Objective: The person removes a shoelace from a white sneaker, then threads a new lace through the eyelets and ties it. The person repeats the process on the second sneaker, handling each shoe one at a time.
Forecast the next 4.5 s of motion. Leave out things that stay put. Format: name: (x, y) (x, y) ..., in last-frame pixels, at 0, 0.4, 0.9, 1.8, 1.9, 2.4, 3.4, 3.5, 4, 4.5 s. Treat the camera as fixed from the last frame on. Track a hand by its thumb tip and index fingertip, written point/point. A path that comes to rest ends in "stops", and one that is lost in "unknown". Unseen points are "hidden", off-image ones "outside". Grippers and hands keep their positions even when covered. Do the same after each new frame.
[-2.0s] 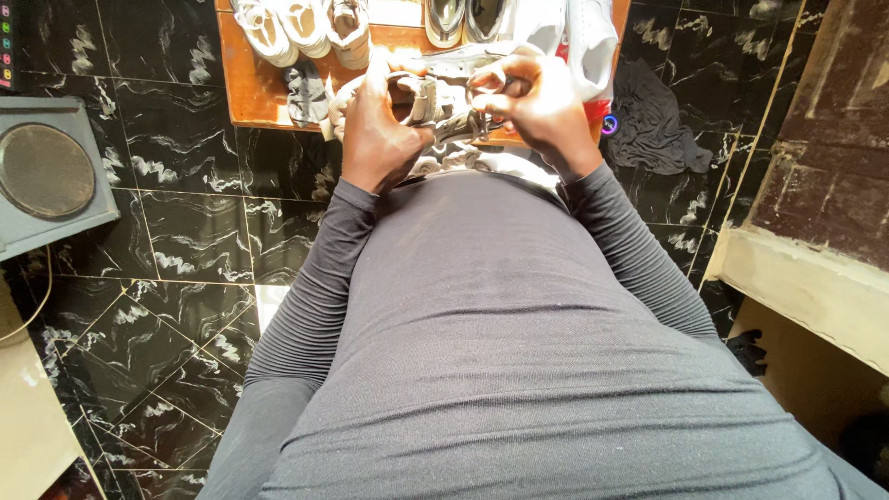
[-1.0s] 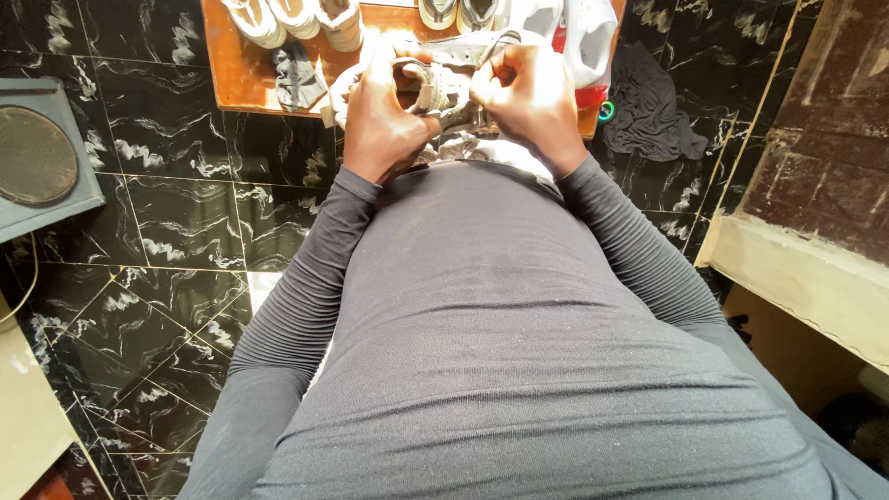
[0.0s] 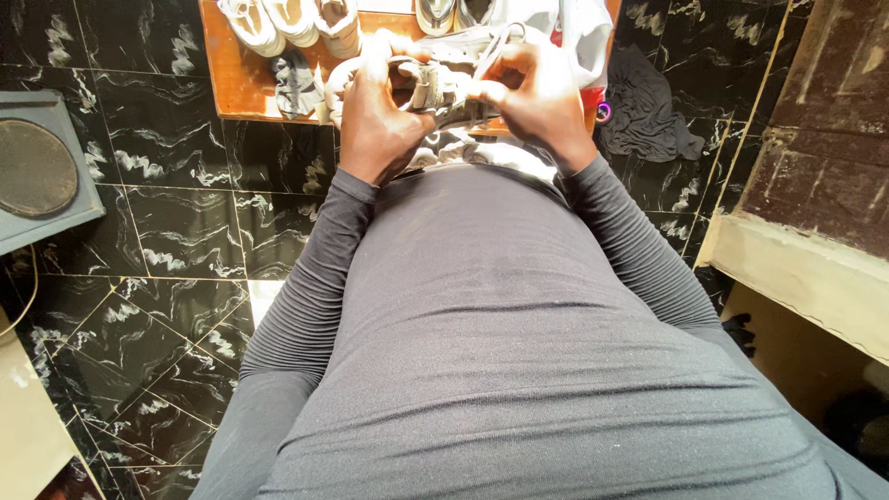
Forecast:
gray shoelace: (483, 61) (480, 61) (480, 64) (483, 71) (485, 67) (476, 67) (478, 69) (473, 74) (475, 82) (471, 84)
left hand: (429, 106)/(416, 58) (423, 105)/(415, 57) (428, 113)/(406, 75) (430, 114)/(393, 69) (427, 114)/(393, 70) (428, 113)/(399, 83) (422, 108)/(396, 79) (426, 112)/(403, 82) (428, 104)/(414, 57) (423, 105)/(411, 58)
right hand: (471, 86)/(482, 83) (469, 87)/(482, 77) (466, 88)/(479, 77) (478, 84)/(488, 73) (489, 73)/(490, 56) (477, 69)/(481, 68) (485, 62)/(490, 69) (474, 86)/(482, 90) (472, 93)/(484, 78) (475, 87)/(488, 71)

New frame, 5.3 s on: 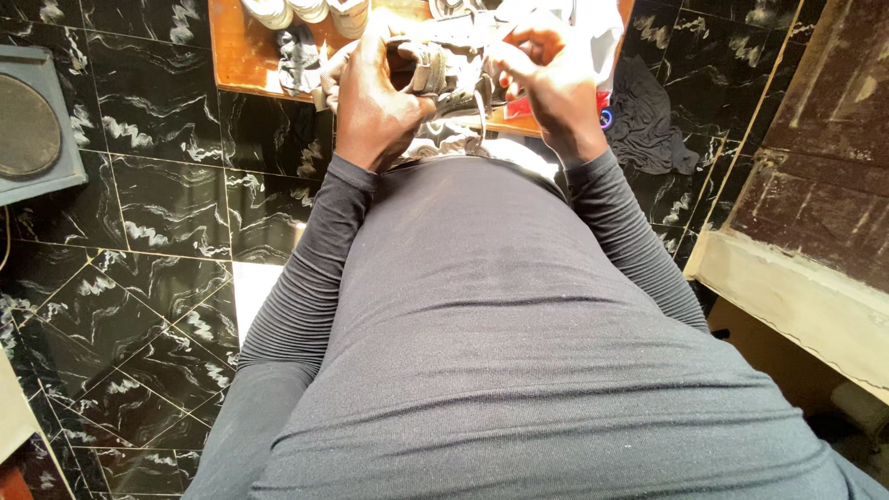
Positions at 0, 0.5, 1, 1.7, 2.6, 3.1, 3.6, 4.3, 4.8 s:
worn gray-white sneaker: (442, 67) (442, 68) (445, 73) (462, 77) (464, 84) (446, 69) (382, 12) outside (416, 59)
gray shoelace: (483, 72) (479, 77) (477, 79) (500, 83) (507, 86) (478, 73) (491, 47) (380, 3) (449, 62)
left hand: (425, 91)/(405, 39) (426, 96)/(408, 44) (420, 105)/(406, 48) (444, 104)/(434, 54) (438, 120)/(433, 68) (429, 108)/(402, 76) (362, 52)/(337, 10) (328, 45)/outside (394, 104)/(374, 58)
right hand: (509, 53)/(511, 28) (493, 71)/(495, 51) (478, 82)/(502, 59) (502, 75)/(522, 77) (518, 71)/(518, 63) (495, 84)/(486, 64) (621, 145)/(606, 146) (581, 158)/(579, 152) (451, 39)/(463, 33)

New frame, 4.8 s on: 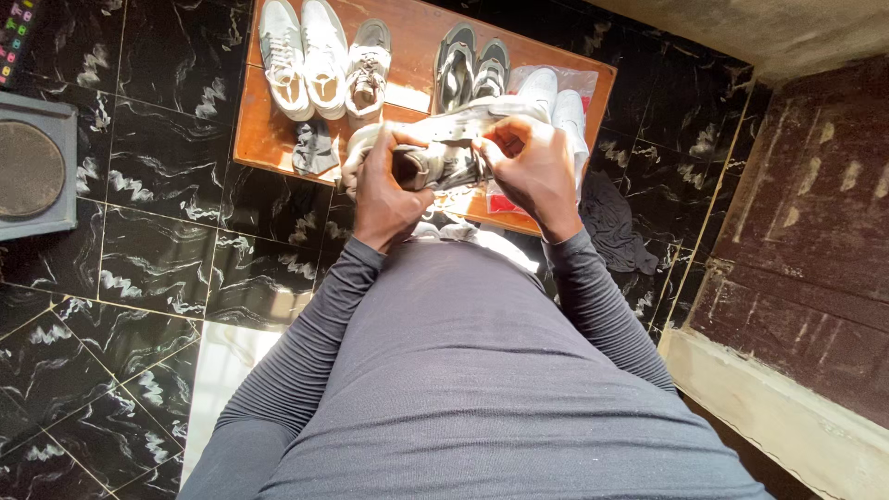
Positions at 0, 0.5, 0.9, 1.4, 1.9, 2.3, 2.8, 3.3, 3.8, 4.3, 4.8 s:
worn gray-white sneaker: (450, 150) (454, 159) (460, 159) (462, 157) (464, 162) stops
gray shoelace: (476, 156) (487, 166) (495, 168) stops
left hand: (427, 182)/(417, 145) (432, 186)/(426, 152) (433, 187)/(430, 151) (436, 185)/(429, 150) (439, 190)/(435, 153) (438, 187)/(438, 148) (437, 189)/(438, 149) (439, 193)/(444, 156) (441, 193)/(446, 156) (441, 193)/(446, 155) (437, 191)/(437, 157)
right hand: (480, 139)/(490, 136) (499, 158)/(507, 160) (504, 170)/(518, 172) (511, 168)/(516, 163) (513, 178)/(515, 175) (511, 179)/(515, 177) (513, 166)/(514, 165) (509, 162)/(511, 158) (506, 165)/(513, 162) (504, 173)/(514, 166) (501, 171)/(506, 162)

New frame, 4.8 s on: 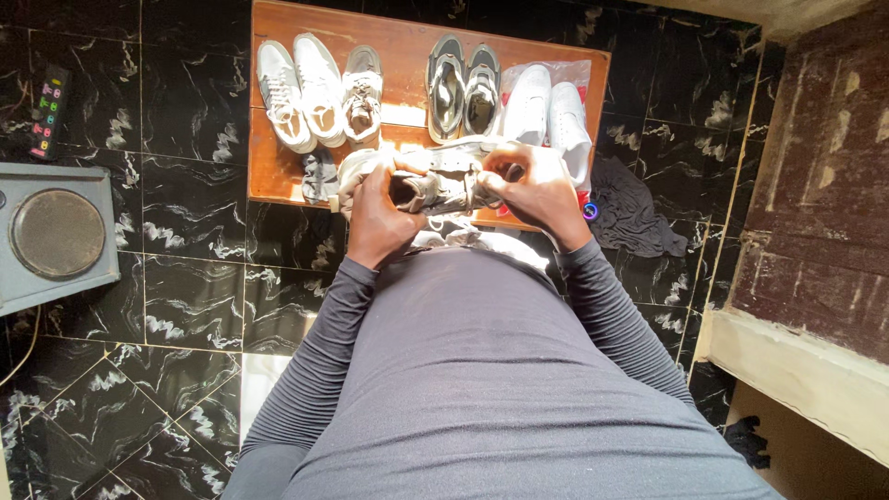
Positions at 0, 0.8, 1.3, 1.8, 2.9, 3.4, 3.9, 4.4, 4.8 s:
worn gray-white sneaker: (444, 181) (440, 185) (436, 183) (438, 183) (456, 187) (523, 177) (578, 179) (624, 164) (664, 160)
gray shoelace: (472, 183) (473, 190) (473, 190) (472, 192) (486, 202) (553, 194) (611, 196) (653, 186) (681, 187)
left hand: (421, 208)/(416, 175) (416, 207)/(415, 175) (415, 209)/(416, 178) (415, 203)/(410, 174) (434, 212)/(441, 179) (500, 206)/(505, 171) (553, 209)/(557, 173) (591, 192)/(602, 159) (630, 183)/(643, 151)
right hand: (480, 179)/(486, 169) (478, 184)/(484, 177) (479, 174)/(483, 177) (478, 185)/(484, 188) (495, 192)/(506, 189) (561, 171)/(563, 175) (614, 192)/(618, 201) (664, 183)/(663, 190) (691, 187)/(687, 193)

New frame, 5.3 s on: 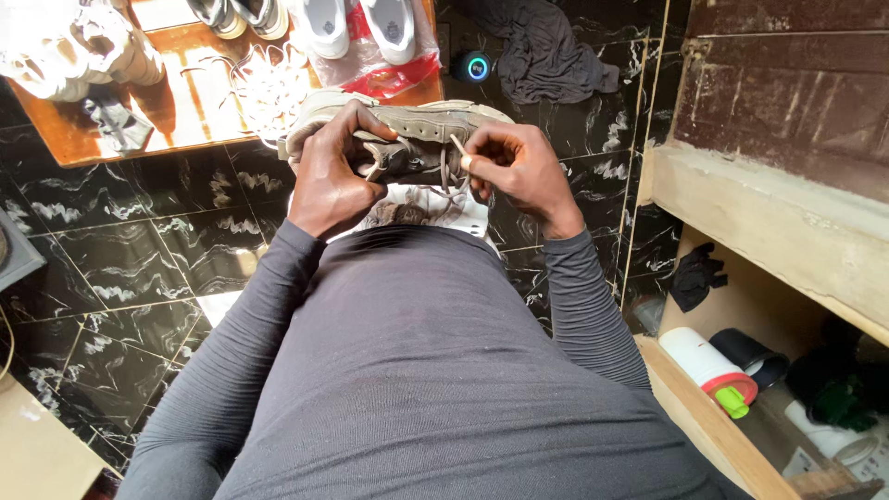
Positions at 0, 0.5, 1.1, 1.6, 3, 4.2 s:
worn gray-white sneaker: (407, 142) (314, 140) (214, 157) (193, 155) (198, 137) outside
gray shoelace: (453, 161) (359, 152) (271, 157) (241, 160) (230, 149) (319, 64)
left hand: (380, 185)/(382, 142) (287, 188)/(270, 149) (217, 194)/(190, 158) (193, 190)/(170, 159) (188, 179)/(114, 124) outside
right hand: (460, 160)/(463, 165) (366, 142)/(369, 144) (275, 145)/(279, 138) (239, 143)/(241, 137) (272, 85)/(270, 71) (418, 122)/(422, 117)

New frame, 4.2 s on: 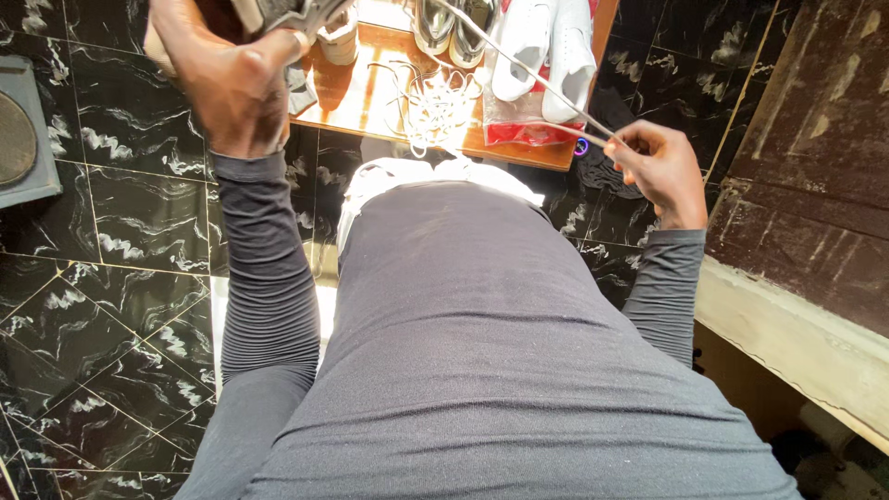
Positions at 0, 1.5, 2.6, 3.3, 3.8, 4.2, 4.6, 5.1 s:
worn gray-white sneaker: (285, 14) (432, 60) (440, 80) (437, 87) (435, 91) (436, 86) (440, 86) (442, 78)
gray shoelace: (535, 76) (488, 72) (497, 77) (489, 110) outside (475, 82) (477, 94) (494, 112)
left hand: (288, 37)/outside (393, 110)/(393, 56) (417, 133)/(402, 63) (411, 129)/(398, 65) (400, 128)/(392, 64) (404, 128)/(395, 61) (412, 120)/(402, 64) (410, 116)/(359, 42)
right hand: (608, 150)/(610, 148) (504, 77)/(503, 90) (532, 43)/(552, 43) (501, 108)/(515, 105) outside outside (486, 109)/(502, 100) (490, 131)/(504, 135)

